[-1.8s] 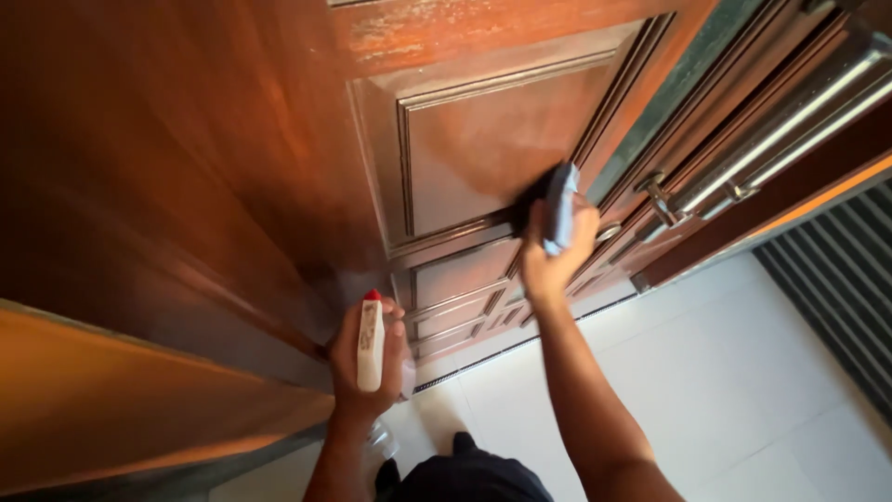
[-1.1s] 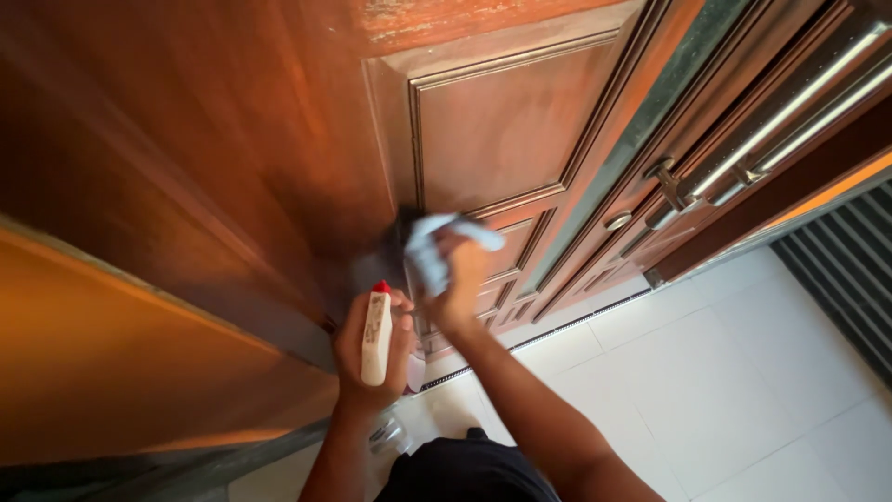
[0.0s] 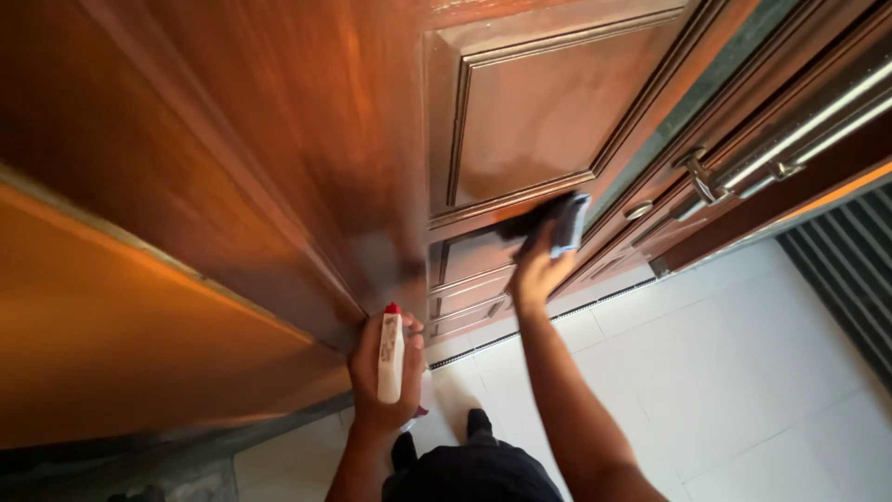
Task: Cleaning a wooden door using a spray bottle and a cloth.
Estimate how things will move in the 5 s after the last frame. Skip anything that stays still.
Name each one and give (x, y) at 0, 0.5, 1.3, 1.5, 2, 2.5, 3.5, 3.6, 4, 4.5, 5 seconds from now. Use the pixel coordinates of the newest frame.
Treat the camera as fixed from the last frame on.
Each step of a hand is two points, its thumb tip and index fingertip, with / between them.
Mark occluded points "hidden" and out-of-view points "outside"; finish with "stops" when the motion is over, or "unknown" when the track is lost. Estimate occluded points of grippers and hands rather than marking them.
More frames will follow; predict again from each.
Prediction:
spray bottle with white head and red nozzle: (392, 361) (394, 366) (387, 361) (388, 367) (396, 364) (398, 362) (410, 360) (412, 360) (410, 355) (405, 367) (411, 336)
light blue cloth: (564, 223) (441, 286) (447, 293) (466, 321) (430, 266) (458, 304) (456, 279) (442, 288) (463, 308) (506, 302) (591, 220)
left hand: (417, 341)/(408, 318) (418, 342)/(408, 325) (410, 340)/(402, 323) (412, 342)/(405, 325) (420, 340)/(412, 323) (421, 338)/(412, 323) (432, 335)/(423, 322) (432, 333)/(424, 323) (431, 332)/(420, 319) (424, 340)/(413, 329) (433, 313)/(423, 293)
right hand: (550, 223)/(544, 222) (432, 302)/(432, 280) (433, 318)/(426, 292) (469, 312)/(468, 297) (416, 291)/(420, 259) (448, 327)/(434, 303) (442, 300)/(466, 263) (424, 319)/(440, 277) (470, 338)/(439, 309) (522, 292)/(519, 281) (576, 231)/(601, 203)

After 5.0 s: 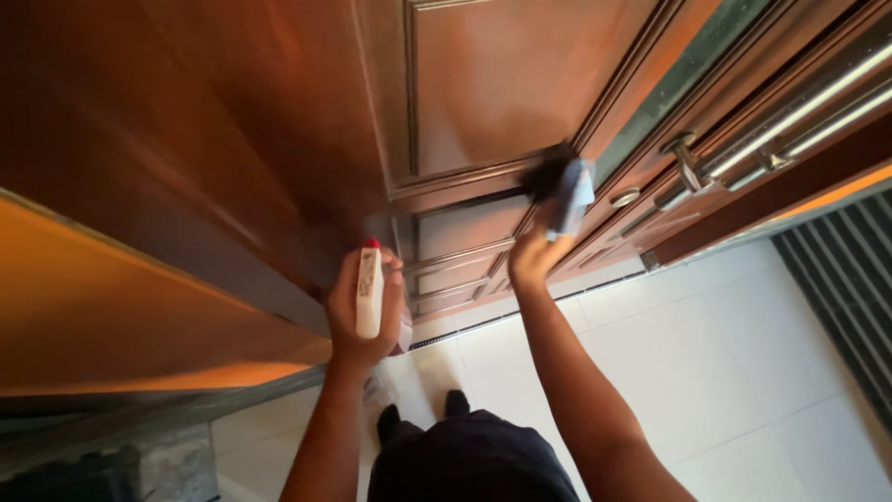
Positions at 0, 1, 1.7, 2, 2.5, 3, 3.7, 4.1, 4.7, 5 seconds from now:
spray bottle with white head and red nozzle: (371, 297) (368, 272) (380, 264) (378, 265) (377, 270) (371, 274) (359, 273) (363, 268) (369, 264) (376, 270)
light blue cloth: (567, 197) (528, 194) (512, 242) (503, 234) (508, 223) (444, 241) (524, 248) (500, 209) (494, 263) (525, 228)
left hand: (396, 275)/(386, 255) (395, 256)/(392, 245) (405, 249)/(400, 237) (405, 250)/(400, 239) (402, 253)/(396, 243) (398, 256)/(392, 245) (387, 254)/(381, 244) (389, 249)/(383, 240) (395, 247)/(388, 240) (401, 252)/(397, 245)
right hand: (551, 207)/(579, 181) (508, 201)/(536, 173) (499, 251)/(510, 235) (514, 235)/(510, 231) (499, 237)/(504, 223) (434, 280)/(417, 241) (528, 254)/(538, 240) (486, 227)/(499, 200) (488, 279)/(487, 260) (530, 229)/(536, 218)

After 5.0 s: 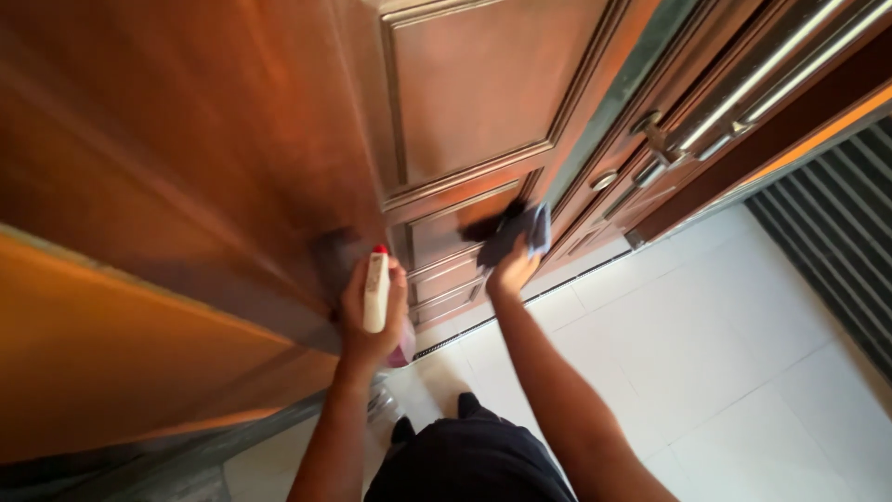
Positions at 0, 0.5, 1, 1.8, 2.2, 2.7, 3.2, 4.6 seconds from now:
spray bottle with white head and red nozzle: (378, 297) (390, 314) (387, 324) (412, 313) (398, 308) (388, 316) (382, 305) (368, 312)
light blue cloth: (517, 234) (483, 207) (435, 266) (518, 242) (506, 220) (430, 251) (446, 282) (508, 261)
left hand: (401, 277)/(395, 270) (413, 296)/(407, 279) (413, 306)/(407, 293) (436, 293)/(433, 287) (421, 285)/(417, 279) (415, 295)/(409, 284) (408, 285)/(402, 275) (392, 294)/(385, 284)
right hand: (522, 235)/(526, 222) (470, 223)/(474, 202) (435, 298)/(416, 264) (529, 233)/(523, 229) (490, 235)/(492, 218) (431, 303)/(409, 260) (457, 315)/(430, 283) (522, 256)/(517, 250)

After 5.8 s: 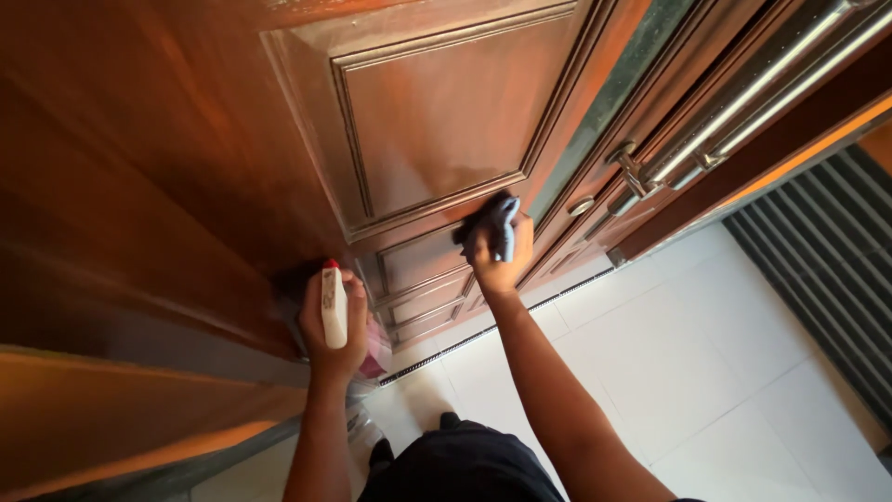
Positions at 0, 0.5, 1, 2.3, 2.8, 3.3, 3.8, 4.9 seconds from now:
spray bottle with white head and red nozzle: (337, 311) (334, 315) (340, 327) (339, 334) (330, 339) (338, 339) (348, 328) (337, 331)
light blue cloth: (496, 227) (478, 258) (495, 247) (393, 278) (458, 263) (486, 200) (427, 236) (449, 274)
left hand: (360, 288)/(351, 279) (358, 293)/(350, 286) (363, 304)/(356, 295) (363, 310)/(354, 300) (354, 316)/(346, 304) (362, 316)/(353, 301) (370, 305)/(362, 295) (361, 309)/(354, 297)
right hand: (485, 226)/(501, 213) (467, 262)/(476, 249) (489, 241)/(505, 226) (392, 304)/(377, 278) (460, 278)/(455, 263) (474, 212)/(480, 200) (402, 251)/(411, 236) (457, 288)/(444, 275)

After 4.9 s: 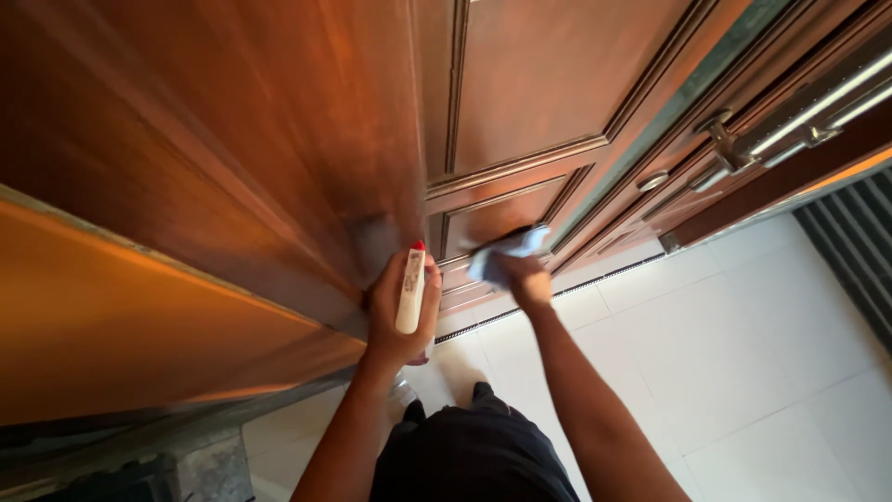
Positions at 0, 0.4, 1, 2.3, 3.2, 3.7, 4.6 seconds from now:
light blue cloth: (503, 255) (533, 249) (549, 204) (517, 212) (459, 255) (532, 238) (515, 219)
left hand: (436, 277)/(430, 265) (436, 265)/(428, 255) (427, 263)/(419, 254) (421, 264)/(413, 255) (428, 267)/(421, 255) (427, 266)/(417, 256) (439, 267)/(428, 255)
right hand: (509, 270)/(499, 256) (538, 248)/(536, 240) (527, 200)/(540, 194) (495, 223)/(510, 207) (452, 274)/(442, 264) (538, 243)/(539, 231) (509, 218)/(511, 205)

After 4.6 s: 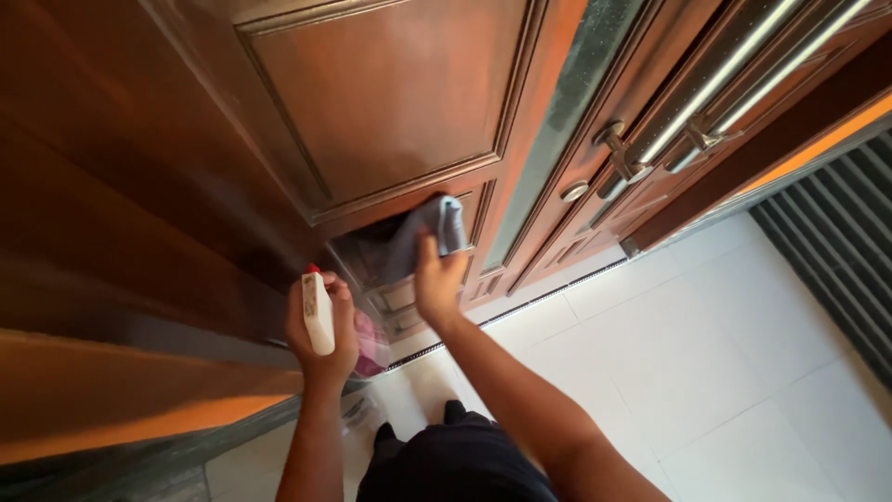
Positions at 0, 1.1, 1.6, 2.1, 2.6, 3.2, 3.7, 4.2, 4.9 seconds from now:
spray bottle with white head and red nozzle: (322, 315) (297, 315) (308, 301) (301, 299) (307, 300) (297, 298) stops
light blue cloth: (433, 231) (432, 224) (460, 196) (396, 235) (376, 246) (493, 211) (475, 230) (473, 273) (494, 229)
left hand: (346, 291)/(333, 279) (322, 290)/(310, 279) (330, 278)/(318, 267) (324, 277)/(313, 266) (331, 278)/(320, 268) (321, 276)/(309, 265) stops
right hand: (427, 231)/(429, 217) (447, 208)/(445, 212) (461, 185)/(473, 178) (393, 230)/(398, 217) (384, 234)/(385, 225) (480, 212)/(498, 204) (464, 235)/(470, 215) (498, 260)/(486, 242) (493, 220)/(507, 197)

